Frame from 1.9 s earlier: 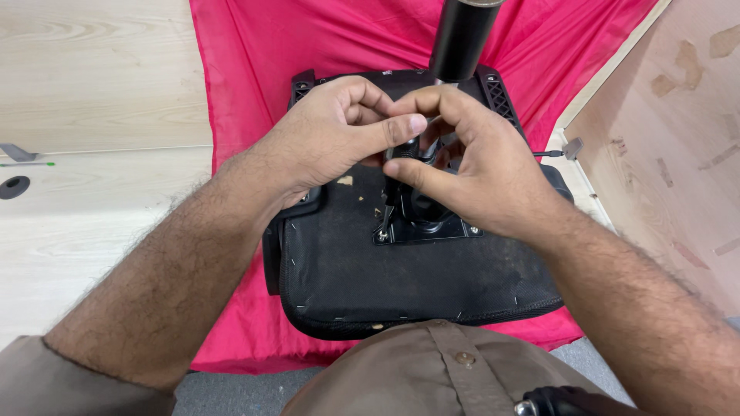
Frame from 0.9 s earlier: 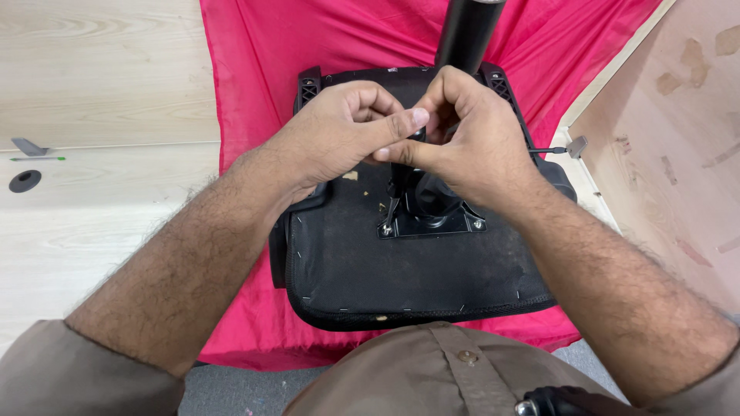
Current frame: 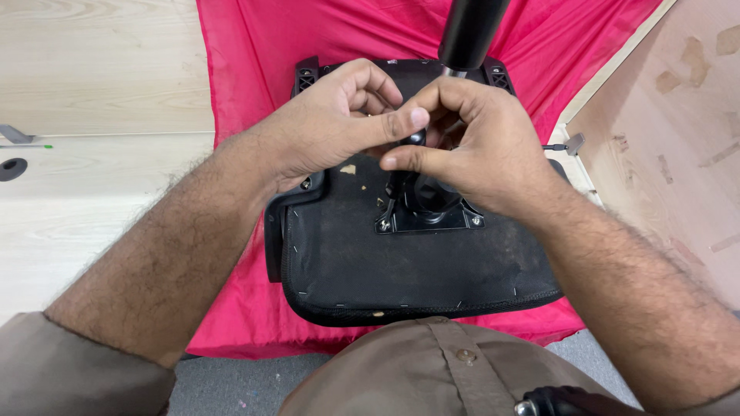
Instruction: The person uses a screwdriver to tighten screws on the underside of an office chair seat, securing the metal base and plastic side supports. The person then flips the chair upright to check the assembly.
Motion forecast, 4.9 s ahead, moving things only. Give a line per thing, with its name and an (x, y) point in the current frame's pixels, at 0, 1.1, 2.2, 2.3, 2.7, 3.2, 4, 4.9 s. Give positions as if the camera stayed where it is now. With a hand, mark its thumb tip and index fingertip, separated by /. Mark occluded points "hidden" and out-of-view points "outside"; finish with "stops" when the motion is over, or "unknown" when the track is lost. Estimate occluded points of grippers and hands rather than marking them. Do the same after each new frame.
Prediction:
left hand: (417, 122)/(397, 105) (411, 123)/(390, 118) (415, 119)/(402, 86) (421, 120)/(409, 93) (412, 128)/(407, 86) (420, 129)/(417, 97) (424, 130)/(411, 105) (419, 133)/(404, 110)
right hand: (383, 165)/(406, 125) (381, 156)/(419, 115) (410, 162)/(404, 116) (404, 167)/(405, 126) (420, 162)/(411, 118) (409, 158)/(410, 122) (391, 169)/(412, 121) (393, 163)/(413, 121)

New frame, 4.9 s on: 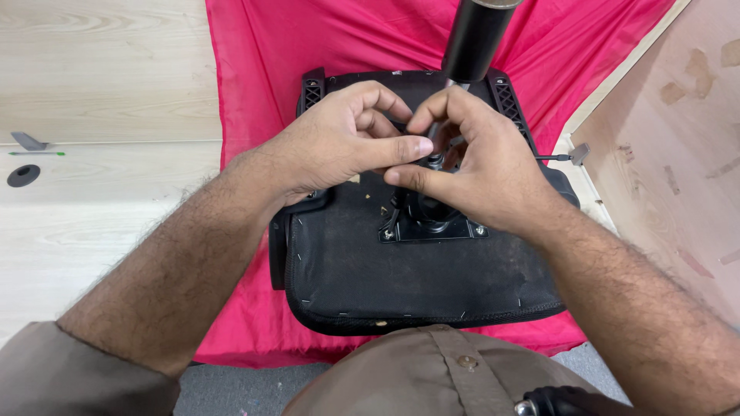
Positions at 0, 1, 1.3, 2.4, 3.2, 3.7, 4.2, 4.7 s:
left hand: (421, 144)/(408, 121) (417, 141)/(400, 129) (416, 147)/(405, 122) (427, 148)/(412, 132) (415, 138)/(407, 106) (419, 137)/(409, 103) (409, 139)/(411, 106) (410, 151)/(401, 101)
right hand: (396, 172)/(416, 132) (392, 168)/(414, 128) (392, 177)/(407, 141) (396, 166)/(419, 133) (411, 173)/(405, 136) (407, 179)/(400, 136) (405, 174)/(402, 133) (399, 181)/(399, 138)

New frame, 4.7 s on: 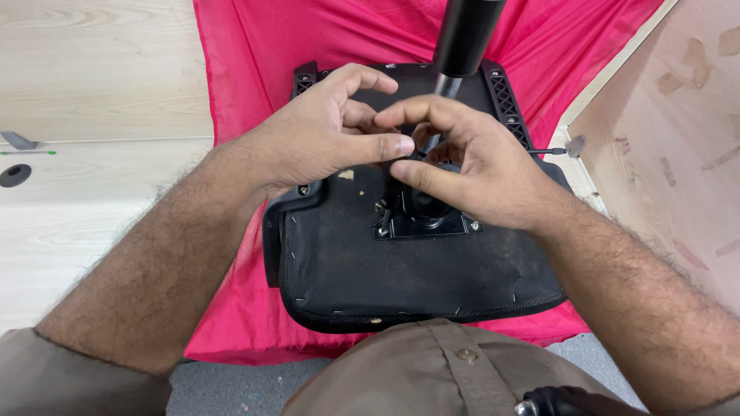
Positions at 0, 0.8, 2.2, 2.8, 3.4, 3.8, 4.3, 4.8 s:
black-handled screwdriver: (394, 185) (389, 193) (393, 195) (391, 196) (388, 200) (389, 205) (408, 201) (402, 191)
left hand: (405, 146)/(395, 95) (407, 155)/(391, 145) (411, 152)/(396, 130) (410, 155)/(397, 131) (402, 153)/(391, 128) (410, 157)/(392, 133) (426, 155)/(396, 134) (424, 150)/(406, 129)
right hand: (394, 177)/(393, 134) (369, 179)/(403, 142) (380, 183)/(400, 147) (372, 181)/(402, 142) (374, 187)/(394, 144) (378, 194)/(408, 152) (390, 183)/(417, 149) (407, 173)/(424, 140)

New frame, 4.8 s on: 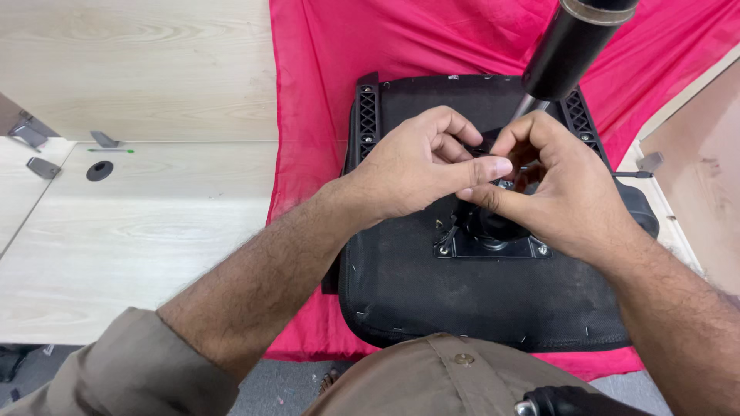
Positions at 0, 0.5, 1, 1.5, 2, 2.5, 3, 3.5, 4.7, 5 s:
black-handled screwdriver: (465, 209) (459, 214) (459, 215) (474, 213) (472, 215) (477, 214) (473, 213) (477, 207) (476, 216) (480, 210)
left hand: (495, 170)/(470, 142) (484, 179)/(476, 141) (494, 174)/(472, 164) (508, 170)/(467, 145) (511, 167)/(465, 126) (507, 165)/(465, 133) (506, 160)/(462, 126) (502, 173)/(458, 130) (510, 169)/(473, 154) (508, 168)/(467, 146)
right hand: (471, 191)/(491, 155) (464, 201)/(499, 156) (453, 191)/(485, 156) (468, 198)/(499, 159) (467, 205)/(487, 163) (462, 207)/(493, 165) (468, 199)/(481, 169) (492, 194)/(456, 160) (459, 206)/(478, 171) (486, 204)/(466, 162)

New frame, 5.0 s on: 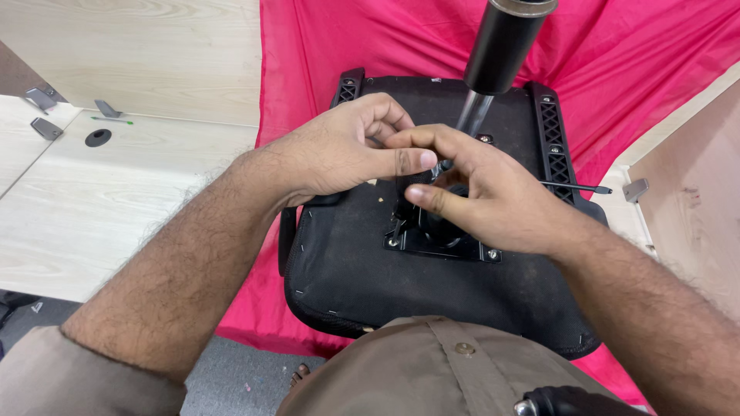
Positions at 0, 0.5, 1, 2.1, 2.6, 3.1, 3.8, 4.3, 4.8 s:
black-handled screwdriver: (407, 201) (405, 201) (407, 202) (605, 157) (572, 212) (551, 226) (434, 83) (351, 104) (335, 123)
left hand: (431, 160)/(410, 140) (422, 156)/(407, 154) (428, 159)/(406, 161) (425, 212)/(405, 211) (431, 217)/(411, 216) (419, 218)/(400, 215) (321, 198)/(303, 180) (324, 210)/(310, 167) (319, 214)/(311, 175)
right hand: (408, 193)/(398, 152) (408, 184)/(407, 158) (414, 196)/(419, 156) (649, 141)/(662, 106) (594, 208)/(606, 179) (542, 210)/(606, 208) (447, 45)/(474, 18) (358, 85)/(374, 63) (339, 109)/(357, 87)

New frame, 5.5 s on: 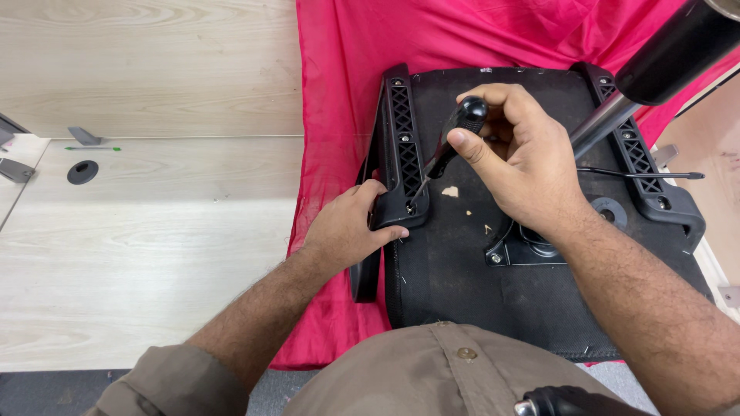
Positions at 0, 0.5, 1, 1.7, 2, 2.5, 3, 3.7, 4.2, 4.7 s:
black-handled screwdriver: (445, 150) (435, 156) (444, 152) (462, 72) (448, 77) (445, 81) (452, 80) (444, 80) (437, 76) (434, 71)
left hand: (403, 237)/(380, 195) (439, 96)/(422, 107) (443, 110)/(418, 121) (404, 164)/(374, 141) (409, 168)/(383, 143) (408, 170)/(385, 147) (407, 170)/(386, 146) (408, 169)/(385, 146) (459, 1)/(431, 17) (441, 6)/(408, 1)
right hand: (453, 137)/(466, 104) (422, 154)/(466, 125) (443, 148)/(431, 109) (460, 48)/(478, 30) (440, 56)/(460, 36) (436, 63)/(455, 41) (449, 58)/(467, 39) (437, 60)/(457, 36) (414, 49)/(450, 28) (421, 42)/(421, 11)

